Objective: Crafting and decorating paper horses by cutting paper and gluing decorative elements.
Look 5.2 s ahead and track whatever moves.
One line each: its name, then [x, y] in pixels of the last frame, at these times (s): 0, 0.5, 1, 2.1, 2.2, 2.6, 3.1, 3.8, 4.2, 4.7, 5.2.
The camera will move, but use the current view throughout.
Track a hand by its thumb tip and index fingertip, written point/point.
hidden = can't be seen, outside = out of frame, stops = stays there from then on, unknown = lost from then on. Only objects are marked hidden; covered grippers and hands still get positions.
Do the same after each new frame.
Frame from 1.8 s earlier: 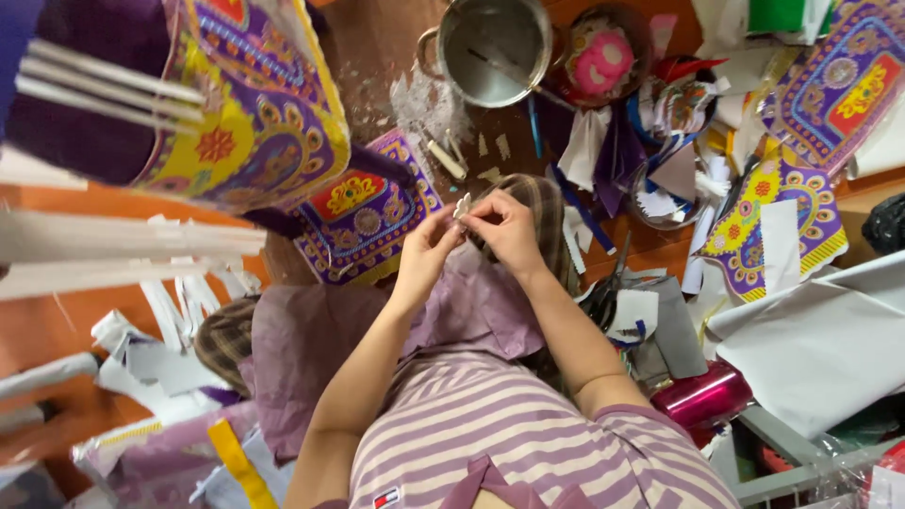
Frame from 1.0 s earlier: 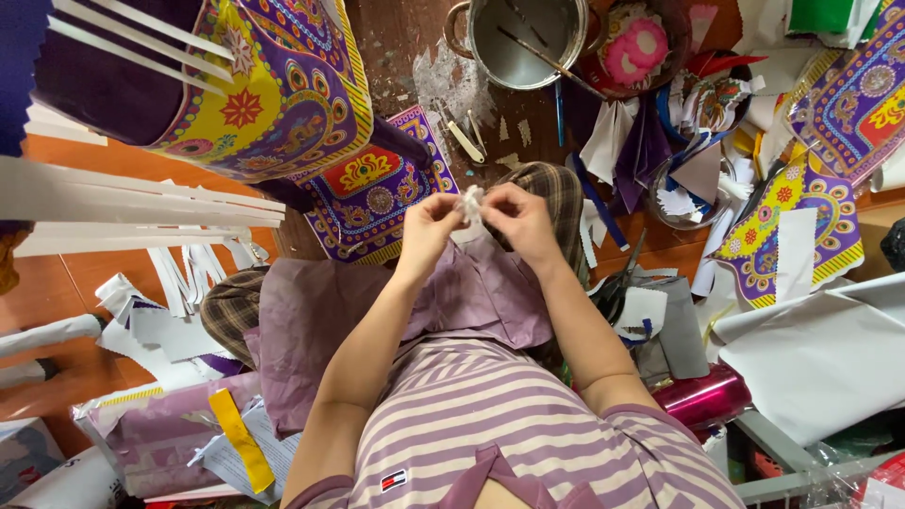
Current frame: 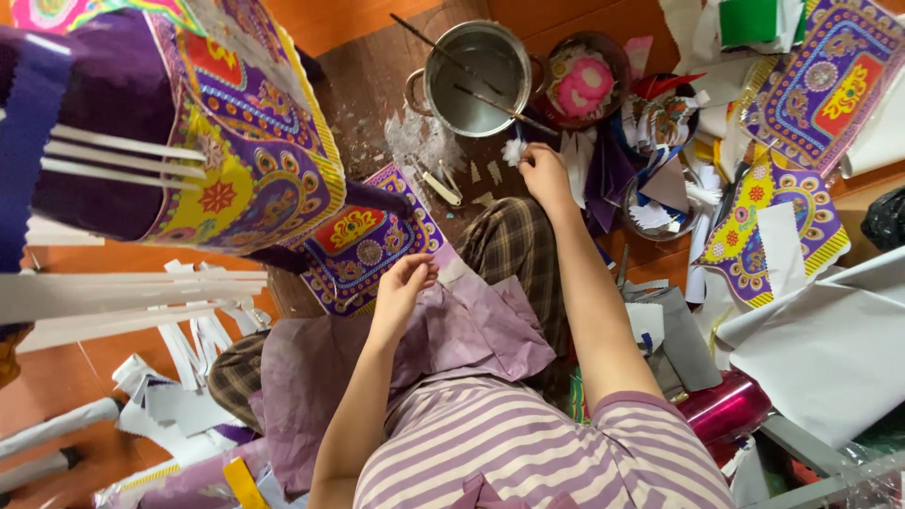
small white paper flower: [497, 202] [476, 221] [447, 249] [460, 217] [456, 220] [442, 230] [434, 234] [432, 227] hidden hidden hidden
pink-edged white paper flower: hidden hidden hidden [495, 188] [471, 218] [499, 246] [597, 79] [427, 241] [404, 255] [407, 252] [389, 252]
bright pink paper flower: [584, 83] [584, 83] [584, 83] [495, 185] [474, 213] [447, 227] [506, 173] [593, 94] stops
thin wooden glue stick: [506, 110] [506, 110] [506, 110] [506, 110] [506, 110] [506, 110] [506, 110] [506, 110] [496, 107] [484, 147] [482, 124]
left hand: [425, 268]/[431, 255] [454, 244]/[456, 228] [439, 252]/[427, 227] [475, 245]/[463, 214] [488, 241]/[472, 221] [437, 232]/[437, 226] [428, 240]/[435, 227] [421, 236]/[422, 233] [389, 250]/[392, 251] [390, 254]/[395, 250] [391, 263]/[385, 251]
right hand: [523, 165]/[521, 161] [487, 223]/[486, 220] [562, 123]/[556, 128] [499, 212]/[517, 204] [473, 239]/[493, 233] [506, 231]/[499, 226] [612, 79]/[616, 76] [466, 205]/[444, 227] [528, 122]/[511, 107] [520, 185]/[518, 159] [529, 146]/[516, 148]

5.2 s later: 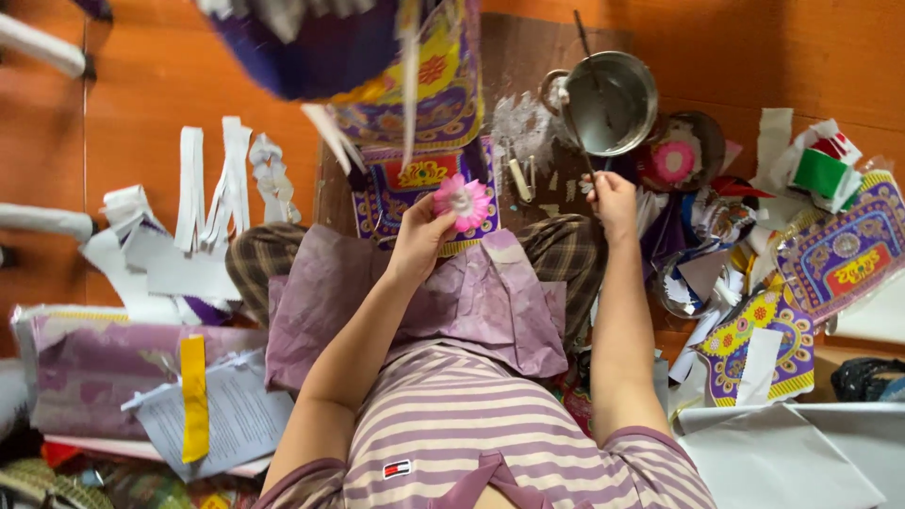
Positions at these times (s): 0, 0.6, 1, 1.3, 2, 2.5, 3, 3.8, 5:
small white paper flower: hidden hidden hidden hidden [508, 223] [510, 222] [489, 216] [490, 238] [490, 228]
pink-edged white paper flower: [462, 202] [461, 203] [461, 200] [466, 202] [491, 240] [498, 245] [487, 221] [488, 239] [488, 231]
thin wooden glue stick: [578, 139] [502, 234] [508, 233] [509, 232] [614, 147] stops
left hand: [460, 212]/[458, 199] [460, 222]/[458, 196] [461, 218]/[457, 191] [464, 224]/[464, 194] [482, 248]/[488, 241] [481, 259]/[494, 254] [471, 215]/[483, 214] [496, 243]/[490, 235] [488, 233]/[487, 230]
right hand: [601, 178]/[588, 175] [544, 259]/[533, 250] [555, 264]/[544, 254] [553, 260]/[543, 249] [564, 200]/[557, 182] [518, 224]/[520, 217] [490, 224]/[488, 225] [499, 241]/[514, 197] [491, 228]/[498, 224]

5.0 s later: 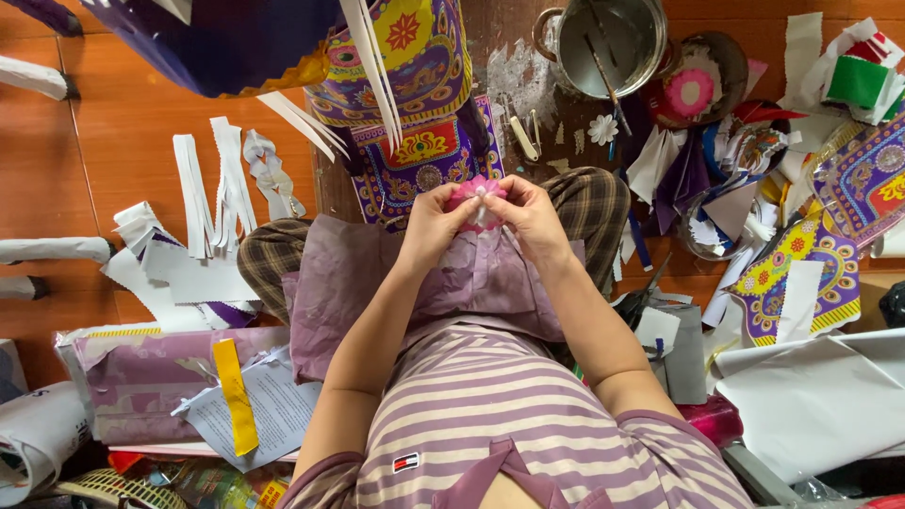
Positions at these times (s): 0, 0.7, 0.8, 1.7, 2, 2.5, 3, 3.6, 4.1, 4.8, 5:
pink-edged white paper flower: [479, 202] [479, 189] [479, 189] [477, 200] [469, 201] [468, 176] [463, 176] [443, 167] [433, 161] [457, 154] [472, 152]
thin wooden glue stick: [608, 86] [608, 86] [608, 86] [608, 86] [608, 86] [625, 44] [578, 75] [589, 64] [493, 217] [509, 204] [538, 183]
left hand: [479, 204]/[478, 201] [486, 204]/[484, 190] [483, 210]/[484, 195] [453, 190]/[446, 172] [462, 193]/[456, 163] [451, 174]/[452, 167] [446, 174]/[447, 169] [425, 166]/[430, 161] [413, 167]/[420, 154] [430, 156]/[442, 147] [442, 152]/[454, 144]
right hand: [482, 198]/[489, 193] [481, 198]/[487, 190] [483, 199]/[487, 192] [483, 203]/[485, 202] [477, 213]/[475, 218] [625, 88]/[631, 66] [573, 126]/[574, 112] [604, 118]/[599, 98] [534, 244]/[518, 230] [548, 240]/[539, 222] [604, 191]/[599, 171]

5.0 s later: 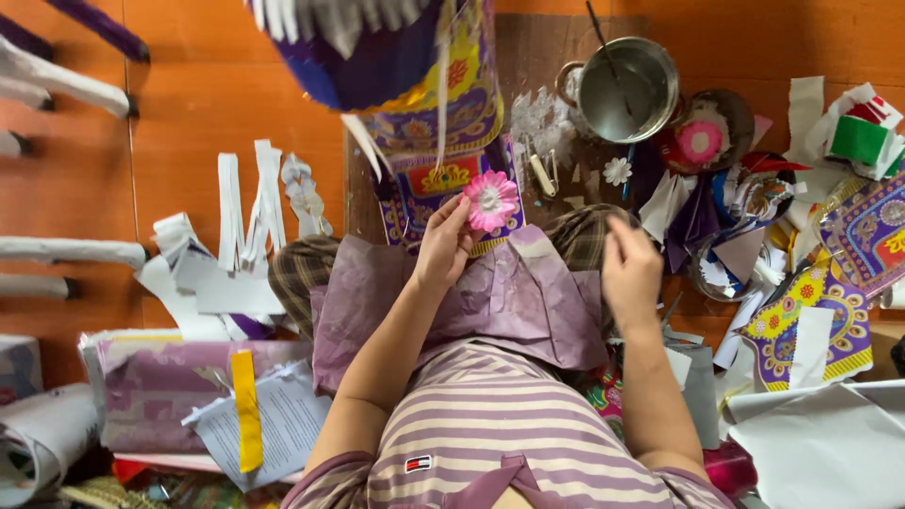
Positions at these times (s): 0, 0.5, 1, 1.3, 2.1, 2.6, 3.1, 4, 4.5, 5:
pink-edged white paper flower: [491, 201] [519, 202] [534, 221] [526, 230] [484, 189] outside outside outside outside outside
thin wooden glue stick: [557, 220] [642, 165] stops
left hand: [464, 200]/[475, 195] [491, 201]/[501, 193] [497, 208]/[519, 188] [528, 305]/[520, 189] [492, 209]/[460, 174] [379, 66]/outside unknown
right hand: [610, 237]/[605, 219] [556, 210]/[522, 195] [554, 233]/[537, 237] [540, 247]/[552, 243] [486, 204]/[498, 185] outside outside unknown

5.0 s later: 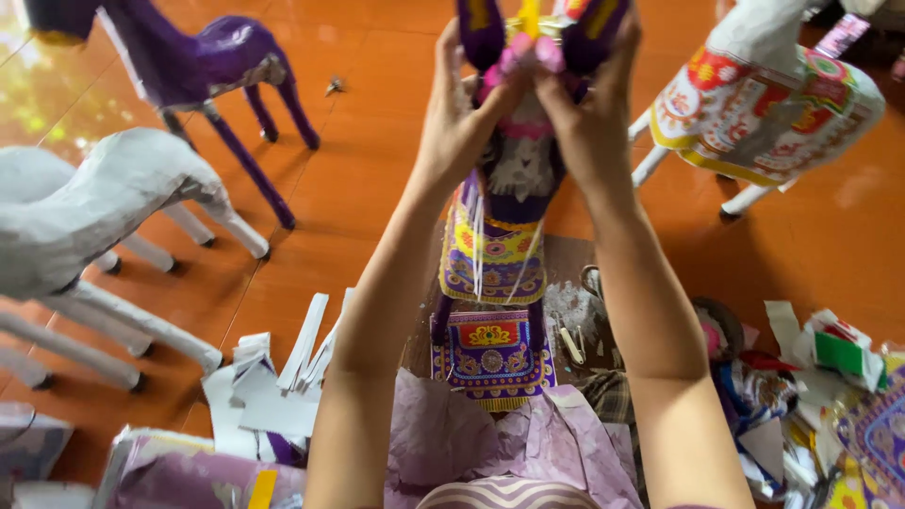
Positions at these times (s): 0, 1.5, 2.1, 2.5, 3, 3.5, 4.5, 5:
pink-edged white paper flower: [526, 85] [526, 83] [521, 92] [512, 101] [512, 101] [426, 115] hidden hidden
decorated purple paper horse: [498, 223] [498, 223] [498, 223] [498, 223] [498, 223] [488, 212] [870, 187] outside
left hand: [519, 85]/[473, 14] [457, 133]/[490, 120] [479, 116]/[486, 85] [476, 143]/[495, 121] [423, 243]/[426, 233] [441, 327]/[437, 313] [651, 374]/[661, 369] [686, 412]/[673, 409]
right hand: [535, 72]/outside [581, 134]/[558, 108] [576, 126]/[550, 103] [564, 140]/[541, 117] [565, 276]/[560, 244] [520, 325]/[518, 301] [774, 270]/[790, 265] [857, 279]/[876, 284]

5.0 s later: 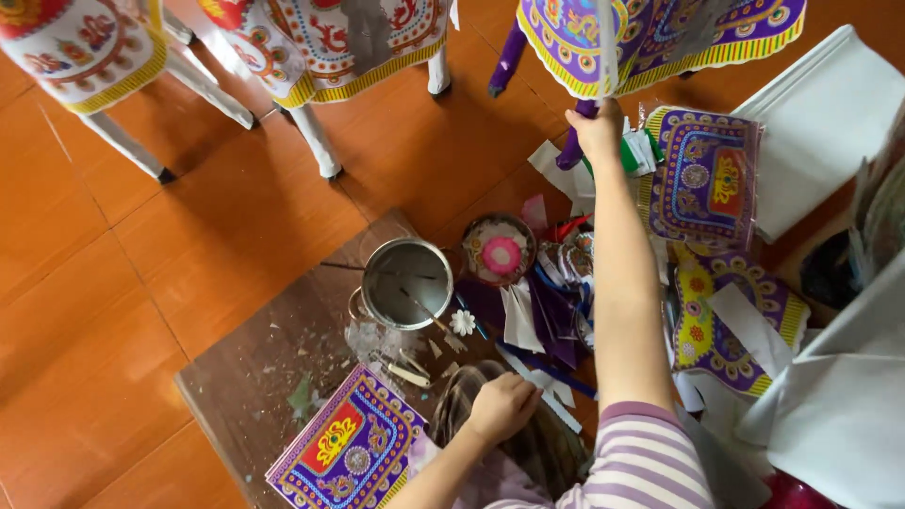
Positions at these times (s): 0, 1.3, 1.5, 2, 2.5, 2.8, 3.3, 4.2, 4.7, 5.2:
decorated purple paper horse: [651, 35] [623, 33] [639, 32] stops
white paper horse with red saddle: [339, 40] [339, 40] [339, 40] [339, 40] [325, 72] [216, 144] [177, 366] [239, 354] [256, 373] [229, 395]
left hand: [538, 391]/[528, 397] [523, 381]/[520, 383] [450, 373]/[455, 370] [357, 391]/[353, 402] [367, 390]/[366, 399] [376, 390]/[366, 400] [240, 470]/[183, 489] [301, 445]/[268, 444] [293, 450]/[262, 451] [295, 453]/[266, 457]
right hand: [570, 113]/[585, 103] [554, 164]/[565, 171] [510, 166]/[519, 178] [311, 122]/[335, 83] [291, 144]/[306, 125] [218, 273]/[239, 244] [311, 395]/[297, 370] [350, 385]/[349, 366] [351, 399]/[339, 386] [356, 397]/[358, 383]

